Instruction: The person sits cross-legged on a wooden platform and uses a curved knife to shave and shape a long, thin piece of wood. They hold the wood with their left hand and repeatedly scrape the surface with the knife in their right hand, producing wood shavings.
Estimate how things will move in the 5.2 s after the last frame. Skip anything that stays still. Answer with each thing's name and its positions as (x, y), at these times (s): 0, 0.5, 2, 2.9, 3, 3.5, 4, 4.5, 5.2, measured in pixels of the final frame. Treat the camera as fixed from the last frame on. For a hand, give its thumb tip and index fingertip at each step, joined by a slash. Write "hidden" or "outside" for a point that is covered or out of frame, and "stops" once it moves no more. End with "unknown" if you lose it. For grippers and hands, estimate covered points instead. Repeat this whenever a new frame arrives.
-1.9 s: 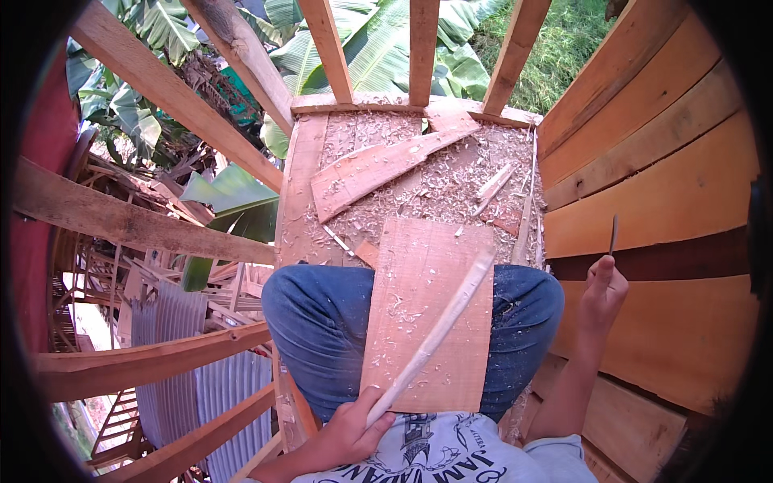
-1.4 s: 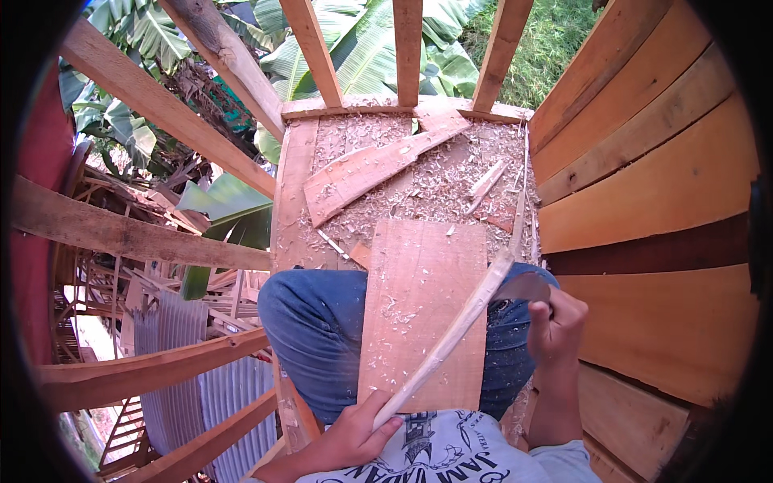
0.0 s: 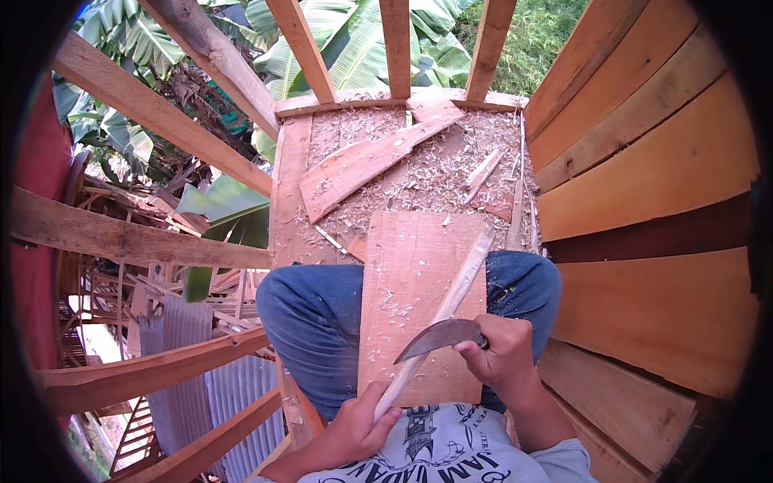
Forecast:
long thin pale wooden strip: (440, 324) (436, 318) (439, 319) (421, 308) (425, 307) (429, 310) (424, 305) (423, 303) (413, 301)
curved knife: (452, 333) (436, 332) (442, 329) (437, 294) (428, 316) (438, 306) (438, 304) (440, 278) (444, 269)
left hand: (398, 409)/(393, 392) (394, 406)/(391, 393) (397, 407)/(399, 394) (388, 395)/(390, 385) (388, 397)/(391, 387) (389, 397)/(392, 386) (388, 395)/(392, 385) stops
right hand: (442, 347)/(483, 347) (428, 350)/(470, 339) (430, 342)/(463, 332) (427, 319)/(460, 317) (423, 327)/(458, 322) (427, 325)/(459, 316) (426, 328)/(456, 320) (423, 315)/(455, 306) (434, 296)/(460, 293)

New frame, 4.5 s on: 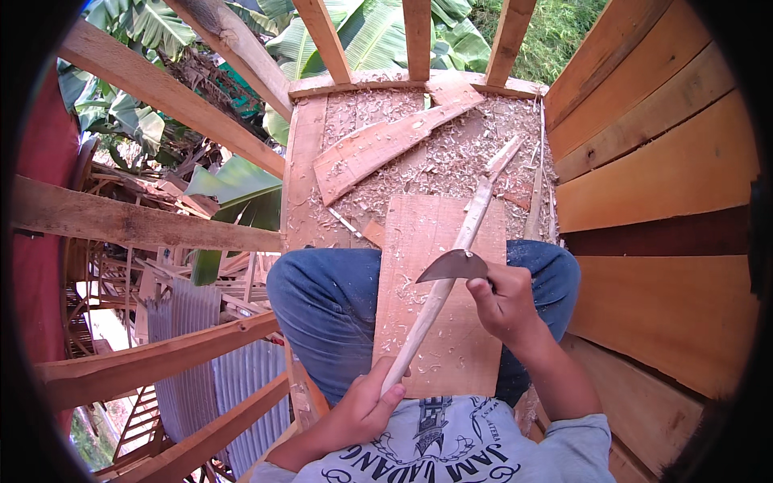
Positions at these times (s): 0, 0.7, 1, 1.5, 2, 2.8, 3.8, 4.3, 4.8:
long thin pale wooden strip: (442, 290) (431, 287) (439, 288) (438, 286) (434, 283) (439, 291) (442, 296) (441, 292) (447, 309)
curved knife: (461, 264) (465, 256) (463, 260) (464, 254) (463, 253) (465, 260) (545, 216) (501, 298) (490, 290)
left hand: (401, 383)/(405, 372) (397, 385)/(402, 373) (399, 383)/(404, 371) (400, 381)/(404, 371) (395, 382)/(401, 370) (398, 380)/(405, 370) (393, 390)/(401, 381) (399, 391)/(389, 370) (410, 402)/(385, 376)
right hand: (444, 302)/(475, 295) (454, 283)/(481, 281) (448, 293)/(477, 287) (447, 289)/(477, 282) (448, 282)/(468, 278) (450, 291)/(472, 283) (540, 229)/(531, 263) (497, 313)/(516, 314) (484, 308)/(530, 312)

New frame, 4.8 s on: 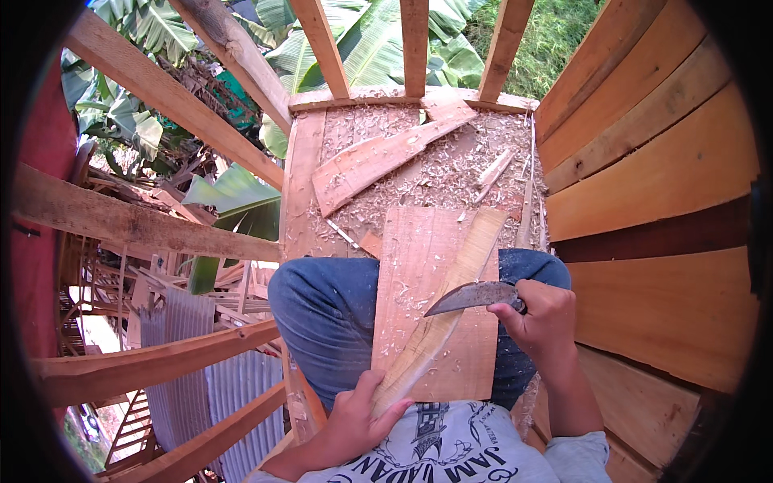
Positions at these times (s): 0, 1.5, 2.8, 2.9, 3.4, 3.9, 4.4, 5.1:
curved knife: (486, 295) (480, 298) (513, 251) (494, 275) (505, 249) (509, 239) (513, 228) (514, 265)
right hand: (480, 312)/(523, 315) (478, 313)/(517, 320) (509, 266)/(542, 282) (489, 293)/(529, 302) (493, 281)/(526, 289) (500, 265)/(534, 271) (509, 250)/(536, 261) (519, 276)/(524, 279)

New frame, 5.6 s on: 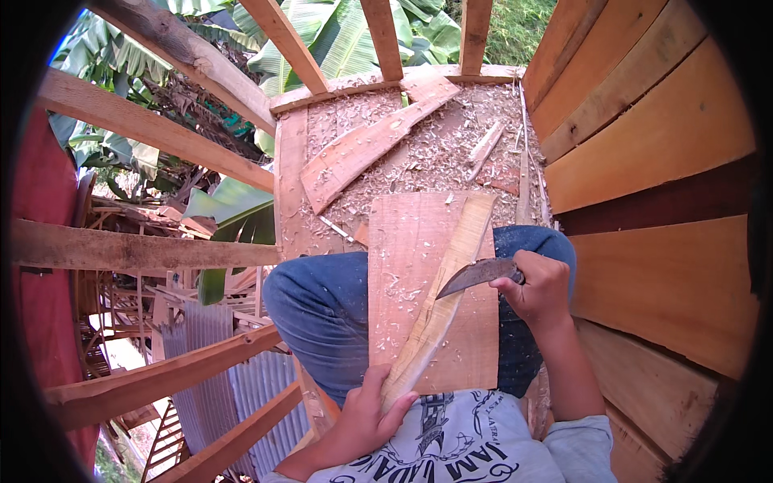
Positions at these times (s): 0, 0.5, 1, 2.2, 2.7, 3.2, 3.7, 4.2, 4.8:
long thin pale wooden strip: (443, 302) (441, 302) (458, 305) (446, 309) (445, 301) (492, 349) (488, 340) (415, 305) (431, 296)
curved knife: (488, 272) (465, 297) (493, 291) (471, 316) (504, 295) (558, 194) (559, 200) (554, 235) (494, 290)
left hand: (412, 397)/(391, 374) (407, 396)/(389, 375) (414, 397)/(389, 372) (413, 398)/(392, 375) (416, 394)/(399, 372) (428, 409)/(413, 385) (427, 409)/(409, 385) (394, 376)/(392, 379) (418, 368)/(415, 373)
right hand: (490, 272)/(528, 276) (479, 292)/(517, 296) (508, 289)/(538, 295) (468, 324)/(511, 319) (497, 307)/(529, 310) (560, 209)/(564, 236) (557, 215)/(566, 240) (536, 247)/(547, 269) (498, 279)/(510, 290)

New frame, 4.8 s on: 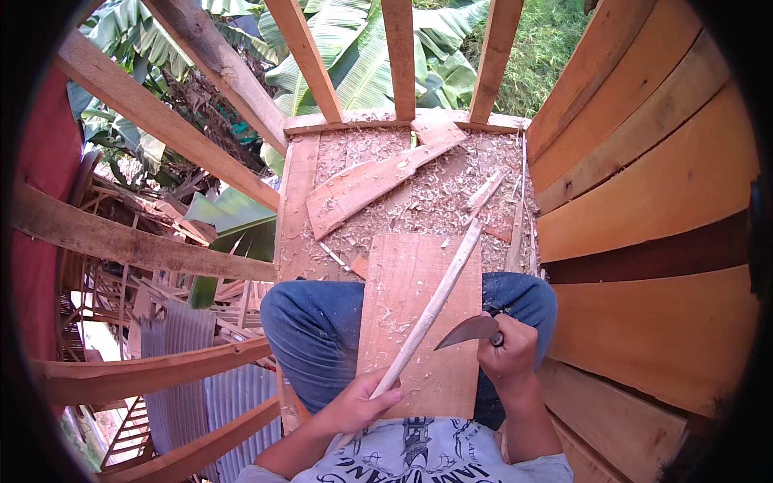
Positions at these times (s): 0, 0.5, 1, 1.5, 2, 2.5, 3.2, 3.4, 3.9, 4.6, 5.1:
long thin pale wooden strip: (419, 330) (426, 333) (438, 330) (438, 333) (430, 326) (436, 336) (431, 328) (434, 323) (428, 322) stops
curved knife: (478, 328) (545, 279) (443, 342) (436, 358) (530, 274) (464, 326) (450, 333) (478, 287) (526, 271) (470, 298) (467, 284)
left hand: (402, 393)/(398, 398) (404, 408)/(399, 409) (402, 418)/(397, 415) (403, 418)/(399, 414) (396, 414)/(392, 411) (405, 420)/(395, 414) (398, 413)/(398, 402) (400, 412)/(396, 406) (398, 410)/(389, 409) stops
right hand: (483, 319)/(493, 330) (527, 283)/(533, 301) (456, 337)/(488, 336) (442, 353)/(469, 338) (514, 301)/(509, 319) (462, 332)/(490, 326) (450, 336)/(466, 330) (470, 307)/(481, 306) (502, 302)/(498, 315) (455, 328)/(479, 323) (462, 302)/(473, 305)

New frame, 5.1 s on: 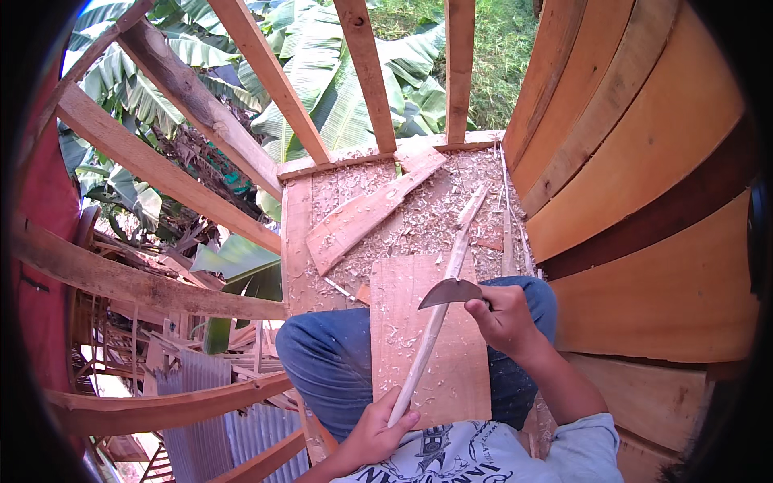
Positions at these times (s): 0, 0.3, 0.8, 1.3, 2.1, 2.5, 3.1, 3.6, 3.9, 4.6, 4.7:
long thin pale wooden strip: (431, 333) (457, 351) (434, 332) (406, 341) (426, 347) (430, 340) (441, 336) (440, 333) (441, 331) (437, 329) (461, 344)
curved knife: (460, 291) (499, 249) (466, 293) (528, 266) (473, 276) (436, 348) (470, 296) (467, 297) (465, 287) (482, 238) (501, 244)
left hand: (420, 419)/(410, 419) (426, 427)/(415, 424) (417, 415)/(412, 413) (398, 410)/(395, 416) (398, 420)/(400, 428) (413, 420)/(404, 415) (418, 422)/(406, 416) (418, 419)/(406, 415) (420, 413)/(410, 409) (421, 418)/(411, 414) (427, 428)/(416, 423)
right hand: (457, 306)/(470, 310) (497, 271)/(502, 297) (468, 305)/(484, 307) (515, 278)/(512, 306) (473, 299)/(505, 306) (443, 361)/(483, 355) (458, 323)/(493, 316) (461, 310)/(496, 305) (459, 307)/(488, 304) (474, 287)/(492, 298) (500, 275)/(509, 297)

